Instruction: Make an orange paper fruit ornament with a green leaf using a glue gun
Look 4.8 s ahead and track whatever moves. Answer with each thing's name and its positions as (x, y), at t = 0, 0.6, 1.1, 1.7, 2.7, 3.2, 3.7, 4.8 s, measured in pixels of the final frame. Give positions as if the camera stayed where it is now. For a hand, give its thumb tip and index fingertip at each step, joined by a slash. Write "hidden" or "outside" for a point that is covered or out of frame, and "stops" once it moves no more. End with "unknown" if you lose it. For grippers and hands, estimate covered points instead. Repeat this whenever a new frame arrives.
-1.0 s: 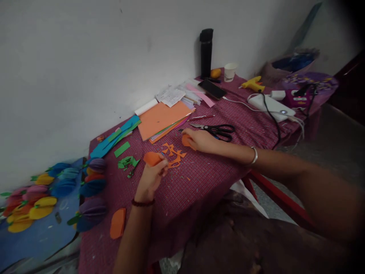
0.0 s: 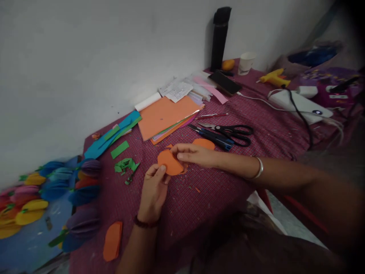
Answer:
stack of folded orange paper cutouts: (169, 162) (169, 162) (174, 166) stops
left hand: (167, 167)/(164, 169) (172, 166)/(172, 166) (173, 167)/(174, 164) (174, 166)/(175, 162) (173, 166)/(173, 160) stops
right hand: (173, 161)/(170, 160) (174, 165)/(181, 163) (173, 162)/(176, 166) (175, 162)/(176, 165) (172, 164)/(179, 167) (172, 165)/(177, 167) (173, 165)/(173, 157) (172, 164)/(173, 158)

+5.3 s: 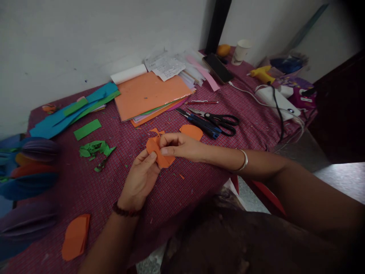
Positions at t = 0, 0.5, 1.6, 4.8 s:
stack of folded orange paper cutouts: (160, 152) (160, 152) (160, 152) (124, 161)
left hand: (158, 152)/(158, 144) (158, 152)/(159, 143) (159, 151)/(158, 145) (131, 160)/(127, 149)
right hand: (158, 153)/(164, 153) (159, 150)/(165, 153) (159, 151)/(164, 152) (224, 116)/(218, 108)

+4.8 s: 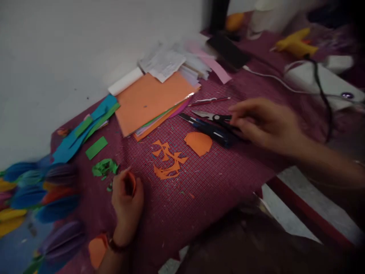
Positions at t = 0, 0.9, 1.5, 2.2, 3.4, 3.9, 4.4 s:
stack of folded orange paper cutouts: (131, 183) (148, 197) (135, 185) (137, 185) (132, 188) stops
stack of folded orange paper cutouts: (198, 143) (198, 143) (192, 146) (194, 141) (202, 121) (188, 121) (192, 116)
blue and black utility knife: (208, 130) (213, 118) (237, 110) stops
black-handled scissors: (221, 119) (237, 116) (261, 113) stops
left hand: (139, 178)/(134, 168) (150, 194)/(149, 184) (145, 183)/(132, 169) (136, 191)/(130, 175) (191, 168)/(191, 153) (193, 130)/(190, 119) (197, 124)/(191, 108)
right hand: (240, 120)/(231, 111) (227, 129)/(214, 116) (190, 159)/(184, 135) (193, 137)/(187, 131) (199, 125)/(196, 122) (198, 126)/(193, 119) (197, 120)/(195, 119)

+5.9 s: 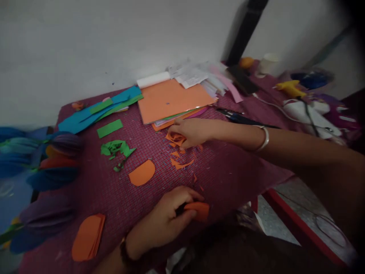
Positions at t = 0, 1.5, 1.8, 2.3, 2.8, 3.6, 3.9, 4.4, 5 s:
stack of folded orange paper cutouts: (142, 173) (142, 173) (142, 173) (144, 171) (143, 172) (201, 141) (189, 128) (207, 127) (196, 125)
stack of folded orange paper cutouts: (197, 211) (163, 170) (176, 172) (183, 150) (185, 138) (190, 131) (193, 119) (197, 111) (194, 120)
pile of orange paper scraps: (179, 146) (169, 148) stops
left hand: (198, 212)/(205, 207) (166, 172)/(163, 166) (168, 193)/(167, 186) (141, 177)/(146, 164) (146, 178)/(140, 173) (195, 134)/(188, 124) (186, 130)/(181, 124) (201, 129)/(196, 123) (196, 126)/(192, 125)
right hand: (183, 146)/(173, 138) (153, 166)/(159, 164) (174, 172)/(181, 167) (179, 149)/(184, 148) (182, 134)/(194, 135) (186, 129)/(188, 127) (191, 116)/(203, 117) (193, 112)/(205, 114) (192, 122)/(199, 124)

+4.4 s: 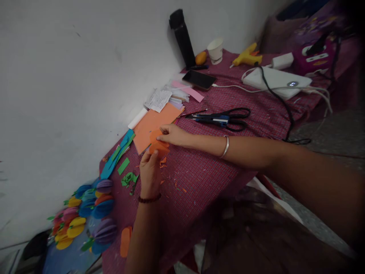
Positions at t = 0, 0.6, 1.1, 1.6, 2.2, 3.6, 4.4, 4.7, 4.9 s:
stack of folded orange paper cutouts: (159, 150) (155, 150) (157, 152) (159, 153) (147, 177) stops
stack of folded orange paper cutouts: (157, 137) (158, 144) (161, 148) (163, 148) (170, 151) (170, 155) stops
left hand: (160, 151)/(158, 147) (157, 150)/(157, 149) (160, 149)/(159, 149) (162, 149)/(162, 151) (150, 175)/(144, 169) (170, 158)/(168, 156) (169, 159)/(169, 157) (167, 161)/(170, 155) (169, 158)/(169, 154)
right hand: (157, 139)/(163, 137) (161, 144)/(164, 145) (163, 147)/(164, 147) (165, 147)/(164, 148) (171, 150)/(171, 150) (172, 157)/(176, 156) (170, 155)/(172, 153) (172, 158)/(174, 156) (173, 159)/(176, 153)

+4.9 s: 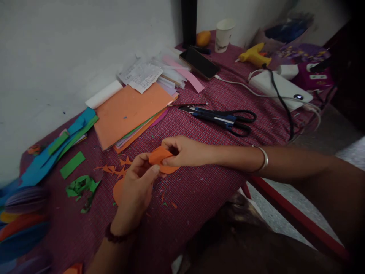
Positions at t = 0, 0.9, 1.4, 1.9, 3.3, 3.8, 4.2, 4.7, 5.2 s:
stack of folded orange paper cutouts: (163, 160) (163, 165) (154, 166) (163, 178) (169, 184) (173, 184) (175, 182) (177, 181) (177, 180)
yellow glue gun: (254, 56) (254, 56) (254, 56) (254, 56) (256, 49) (237, 76) (220, 102) (192, 142) (194, 141)
left hand: (159, 164)/(156, 157) (155, 168)/(154, 166) (156, 168)/(157, 165) (164, 181)/(165, 180) (165, 183)/(173, 179) (168, 185)/(176, 183) (172, 184)/(178, 184) (170, 181)/(175, 178) (170, 180)/(175, 178)
right hand: (162, 164)/(166, 156) (158, 157)/(163, 157) (169, 149)/(163, 151) (170, 160)/(168, 155) (255, 55)/(262, 48) unknown

